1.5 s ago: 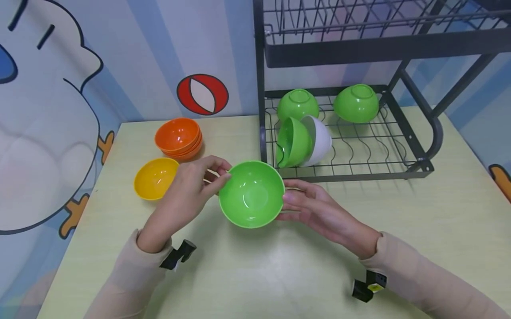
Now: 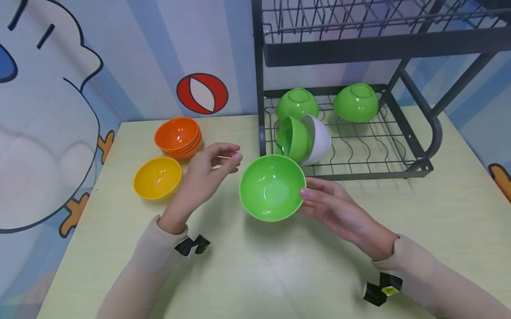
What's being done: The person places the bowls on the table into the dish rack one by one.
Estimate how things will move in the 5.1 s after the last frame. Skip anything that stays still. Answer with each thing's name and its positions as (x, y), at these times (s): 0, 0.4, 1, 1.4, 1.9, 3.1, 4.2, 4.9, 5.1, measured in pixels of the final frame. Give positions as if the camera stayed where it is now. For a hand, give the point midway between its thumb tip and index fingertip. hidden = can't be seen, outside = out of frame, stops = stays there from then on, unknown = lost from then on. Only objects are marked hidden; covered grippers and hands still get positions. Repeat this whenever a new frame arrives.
green bowl: (272, 188) (280, 186) (298, 184) (315, 180) (340, 169) (364, 140) (343, 133) (335, 137) (336, 138)
left hand: (242, 153) (254, 148) (264, 148) stops
right hand: (291, 185) (299, 183) (316, 181) (332, 178) (359, 169) (376, 143) (349, 135) (332, 138) (335, 138)

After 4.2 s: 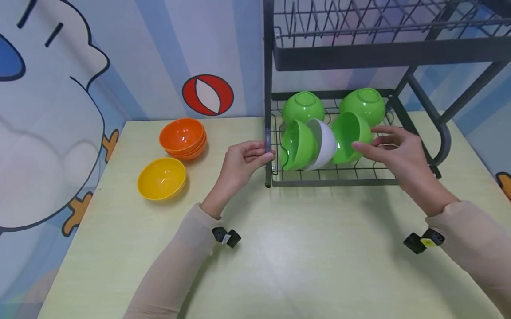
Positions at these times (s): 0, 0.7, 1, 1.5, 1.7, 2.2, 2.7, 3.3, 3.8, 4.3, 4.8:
green bowl: (350, 137) (342, 141) (343, 142) (343, 144) (344, 145) stops
left hand: (268, 152) (268, 153) (269, 153) (269, 153) (269, 153) (268, 153) (259, 150) (200, 147) (153, 154) (147, 177) (151, 179)
right hand: (356, 139) (339, 142) (341, 142) (341, 142) (344, 142) (352, 142) (360, 145) (359, 155) (358, 159) (347, 173) (342, 178)

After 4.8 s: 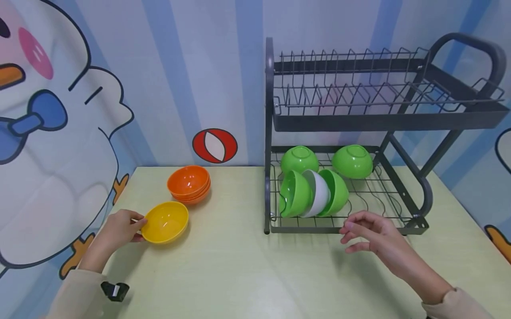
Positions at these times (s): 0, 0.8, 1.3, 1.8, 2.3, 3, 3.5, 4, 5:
yellow bowl: (164, 222) (161, 221) (169, 222) (187, 230) (218, 241) (258, 257) (267, 258) (279, 259) (311, 259)
left hand: (154, 217) (152, 217) (161, 217) (180, 220) (210, 225) (245, 233) (252, 233) (257, 208) (268, 186)
right hand: (337, 218) (337, 222) (329, 229) (312, 242) (292, 245) (281, 245) (286, 247) (296, 245) (327, 246)

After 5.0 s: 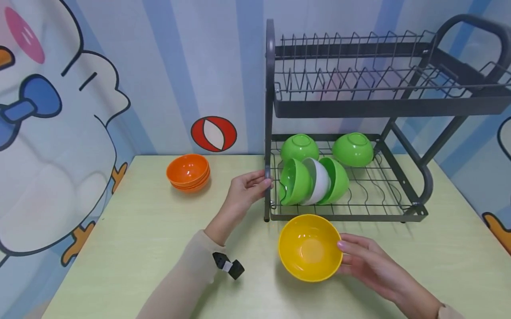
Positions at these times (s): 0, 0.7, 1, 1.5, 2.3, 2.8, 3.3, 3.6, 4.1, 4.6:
yellow bowl: (311, 247) (345, 234) (362, 224) (382, 198) (370, 171) (359, 174) (354, 177) stops
right hand: (326, 234) (355, 219) (372, 207) (388, 191) (375, 167) (357, 169) (351, 171) stops

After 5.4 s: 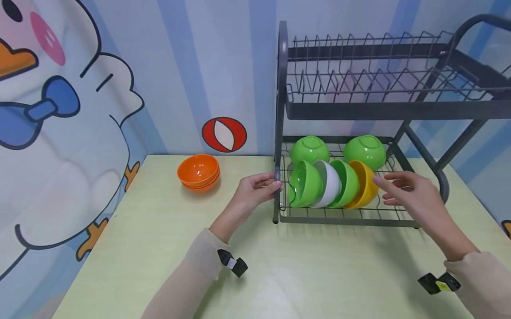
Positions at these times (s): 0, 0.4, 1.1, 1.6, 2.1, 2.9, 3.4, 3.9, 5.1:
left hand: (276, 178) (265, 177) (231, 174) (202, 169) (184, 163) (185, 171) (186, 173) (184, 171) (189, 173)
right hand: (371, 178) (376, 180) (375, 189) (371, 198) (370, 205) (367, 217) (365, 220) (364, 221) (352, 224)

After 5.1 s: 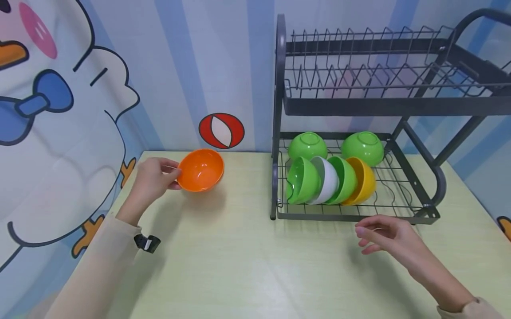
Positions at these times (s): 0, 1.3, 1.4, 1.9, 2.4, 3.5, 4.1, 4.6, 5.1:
orange bowl: (200, 170) (247, 216) (252, 219) (273, 235) (288, 239) (308, 237) (318, 238) (328, 238) (349, 235)
left hand: (186, 169) (229, 200) (233, 203) (252, 213) (265, 216) (268, 198) (272, 176) stops
right hand: (349, 220) (317, 229) (314, 229) (306, 227) (310, 227) (326, 224) (336, 225) (346, 224) (364, 221)

